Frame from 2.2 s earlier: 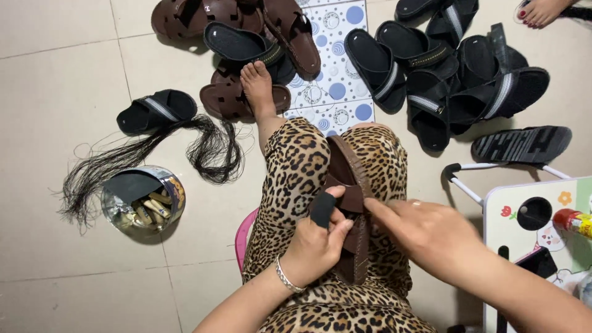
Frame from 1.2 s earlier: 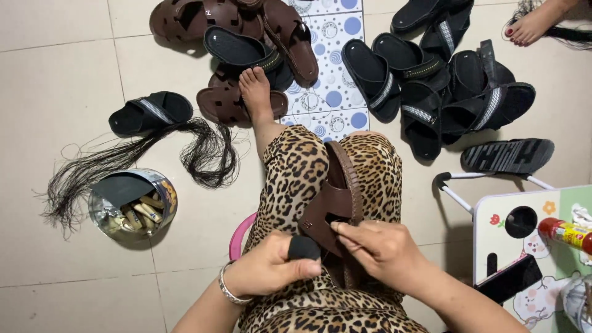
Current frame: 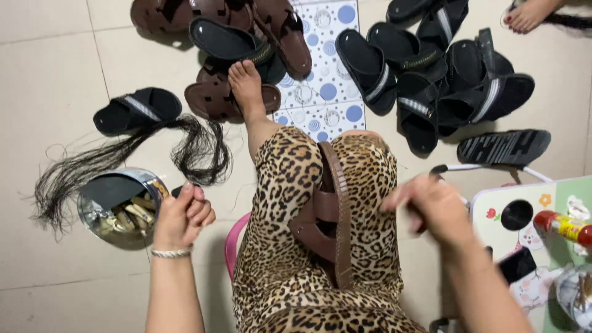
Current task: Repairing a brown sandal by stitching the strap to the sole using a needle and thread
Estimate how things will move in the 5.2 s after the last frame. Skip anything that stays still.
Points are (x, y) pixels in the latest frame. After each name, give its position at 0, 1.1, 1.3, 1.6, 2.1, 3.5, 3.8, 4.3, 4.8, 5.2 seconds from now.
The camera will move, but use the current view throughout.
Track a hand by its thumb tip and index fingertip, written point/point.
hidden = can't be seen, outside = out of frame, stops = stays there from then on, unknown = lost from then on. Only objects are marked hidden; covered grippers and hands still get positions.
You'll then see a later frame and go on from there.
brown sandal: (328, 217) (344, 222) (343, 220) (341, 218) (338, 219) (335, 223) (338, 222) (335, 221) (324, 231) (332, 222)
wooden-handled stitching awl: (415, 213) (376, 222) (386, 220) (376, 214) (369, 212) (359, 214) (364, 212) (437, 233) (411, 232) (389, 232)
strand of black stitching thread: (250, 202) (232, 207) (232, 207) (232, 207) (232, 207) (231, 214) (232, 213) hidden hidden hidden
left hand: (188, 186)/(200, 201) (351, 252)/(343, 191) (352, 248)/(343, 190) (353, 241)/(345, 189) (336, 241)/(322, 210) (333, 246)/(338, 239) (332, 231)/(322, 204) (338, 233)/(331, 216) (329, 220)/(319, 215) (321, 210)/(313, 213)
right hand: (414, 181)/(411, 191) (399, 234)/(369, 222) (406, 235)/(370, 215) (403, 234)/(376, 210) (382, 215)/(375, 207) (374, 221)/(371, 211) (366, 217)/(375, 208) (416, 242)/(404, 215) (409, 245)/(416, 263) (371, 229)/(371, 220)

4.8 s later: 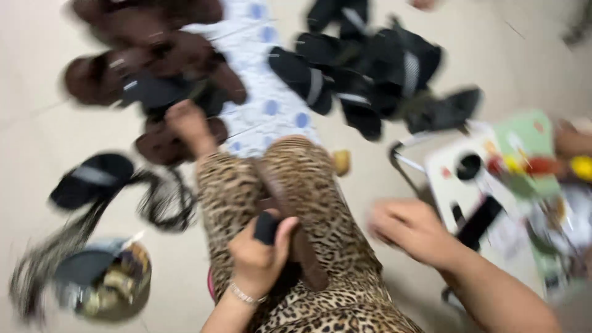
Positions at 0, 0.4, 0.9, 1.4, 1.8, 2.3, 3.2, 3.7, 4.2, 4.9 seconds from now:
brown sandal: (291, 231) (310, 221) (295, 217) (294, 222) (296, 228) (293, 222) hidden hidden (293, 237) (306, 224)
wooden-handled stitching awl: (367, 211) (345, 216) (331, 226) (349, 226) (343, 223) (330, 229) (343, 228) (340, 214) (340, 232) (353, 245)
left hand: (290, 219)/(278, 217) (287, 212)/(277, 217) (273, 223)/(262, 225) (279, 225)/(280, 230) (287, 228)/(288, 235) (291, 232)/(289, 239) unknown
right hand: (370, 224)/(381, 239) (324, 217)/(325, 209) (315, 223)/(316, 219) (329, 230)/(331, 232) (324, 228)/(326, 221) (318, 238)/(322, 228) (321, 236)/(325, 237) (326, 220)/(324, 221) (323, 236)/(320, 233) (353, 247)/(333, 242)

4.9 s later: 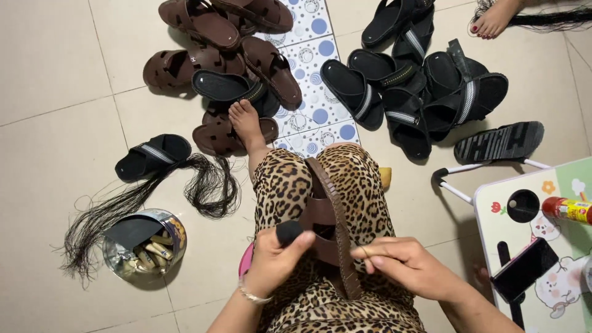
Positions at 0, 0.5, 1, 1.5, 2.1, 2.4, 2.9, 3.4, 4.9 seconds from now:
wooden-handled stitching awl: (372, 257) (393, 219) (399, 219) (386, 218) (374, 218) (370, 220) (353, 217) (348, 219) (382, 225)
strand of black stitching thread: (338, 242) (354, 222) (245, 214) (206, 234) hidden hidden hidden hidden hidden
left hand: (310, 239)/(299, 255) (289, 251)/(280, 263) (210, 207)/(204, 221) (26, 252)/(26, 286) (341, 247)/(321, 188) (342, 246)/(327, 191) (343, 240)/(326, 211) (332, 238)/(320, 241) (335, 233)/(327, 203)
right hand: (372, 259)/(352, 251) (372, 221)/(361, 221) (380, 222)/(369, 217) (365, 217)/(359, 212) (382, 234)/(348, 214) (390, 234)/(355, 213) (363, 228)/(357, 215) (363, 228)/(353, 212) (379, 238)/(368, 216)

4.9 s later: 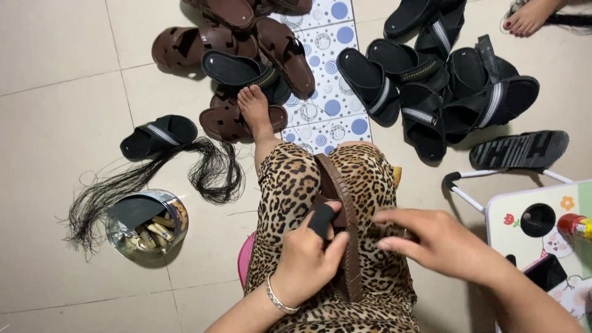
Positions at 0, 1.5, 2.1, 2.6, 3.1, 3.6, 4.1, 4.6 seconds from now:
wooden-handled stitching awl: (390, 229) (393, 224) (371, 249) outside (375, 238) (422, 194) (384, 213) (374, 212)
strand of black stitching thread: hidden (361, 221) (297, 226) (315, 236) (315, 230) (307, 240) hidden hidden
left hand: (342, 234)/(335, 204) (316, 234)/(315, 240) (278, 224)/(279, 217) (293, 265)/(283, 278) (288, 248)/(295, 257) (252, 281)/(257, 299) (350, 253)/(332, 190) (346, 247)/(329, 214)
right hand: (387, 242)/(376, 218) (369, 228)/(365, 223) (365, 254)/(351, 247) (577, 133)/(586, 122) (373, 248)/(364, 249) (409, 159)/(411, 155) (400, 230)/(360, 211) (354, 228)/(358, 214)

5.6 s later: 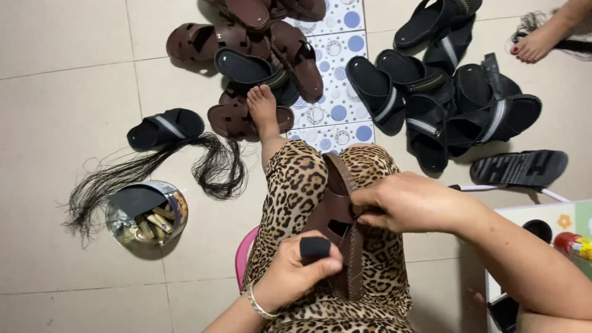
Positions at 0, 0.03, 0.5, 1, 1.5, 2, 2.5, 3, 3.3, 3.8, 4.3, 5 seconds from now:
brown sandal: (340, 225) (340, 225) (339, 226) (330, 232) (330, 232) (330, 232) (330, 232) (345, 233) (335, 233) (355, 222) (357, 221) (348, 227)
wooden-handled stitching awl: (361, 211) (361, 211) (358, 211) (436, 215) (369, 257) hidden hidden hidden (411, 200) (399, 222) (397, 227) (370, 217)
strand of black stitching thread: hidden hidden hidden (322, 236) (312, 237) (238, 228) hidden hidden hidden hidden hidden hidden
left hand: (337, 266)/(336, 257) (338, 272)/(336, 259) (335, 249)/(337, 240) (318, 241)/(311, 217) (293, 241)/(291, 220) (195, 239)/(199, 224) (293, 275)/(284, 280) (315, 248)/(292, 260) (306, 276)/(306, 281) (359, 243)/(342, 189) (368, 244)/(363, 193) (321, 236)/(317, 225)
right hand: (370, 222)/(373, 213) (371, 222)/(373, 213) (369, 222)/(371, 216) (441, 233)/(434, 221) (373, 257)/(372, 256) (535, 178)/(539, 177) (386, 219)/(384, 203) (394, 223)/(379, 242) (398, 188)/(390, 213) (400, 238)/(373, 211) (410, 245)/(378, 213) (371, 223)/(381, 212)

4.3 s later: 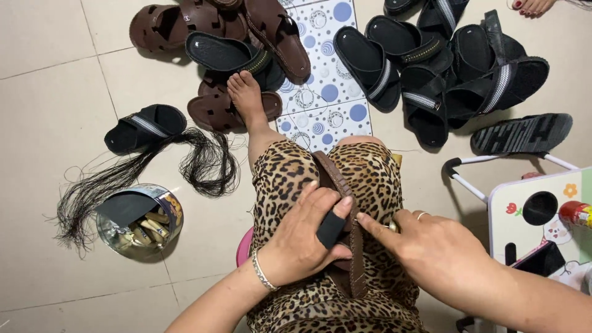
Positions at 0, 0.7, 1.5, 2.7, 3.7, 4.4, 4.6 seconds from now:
brown sandal: (344, 227) (337, 228) (336, 227) (331, 232) (331, 232) (344, 229) (345, 229)
wooden-handled stitching awl: (388, 226) (359, 219) hidden outside (454, 167) hidden hidden
left hand: (356, 251)/(348, 198) (309, 241)/(304, 229) (330, 231)/(324, 210) (276, 273)/(277, 271) (195, 184)/(165, 176) (348, 232)/(347, 188) (356, 236)/(341, 183)
right hand: (402, 244)/(368, 212) (360, 225)/(370, 214) (361, 213)/(362, 204) outside (432, 178)/(429, 140) (384, 220)/(365, 204) (379, 211)/(369, 208)

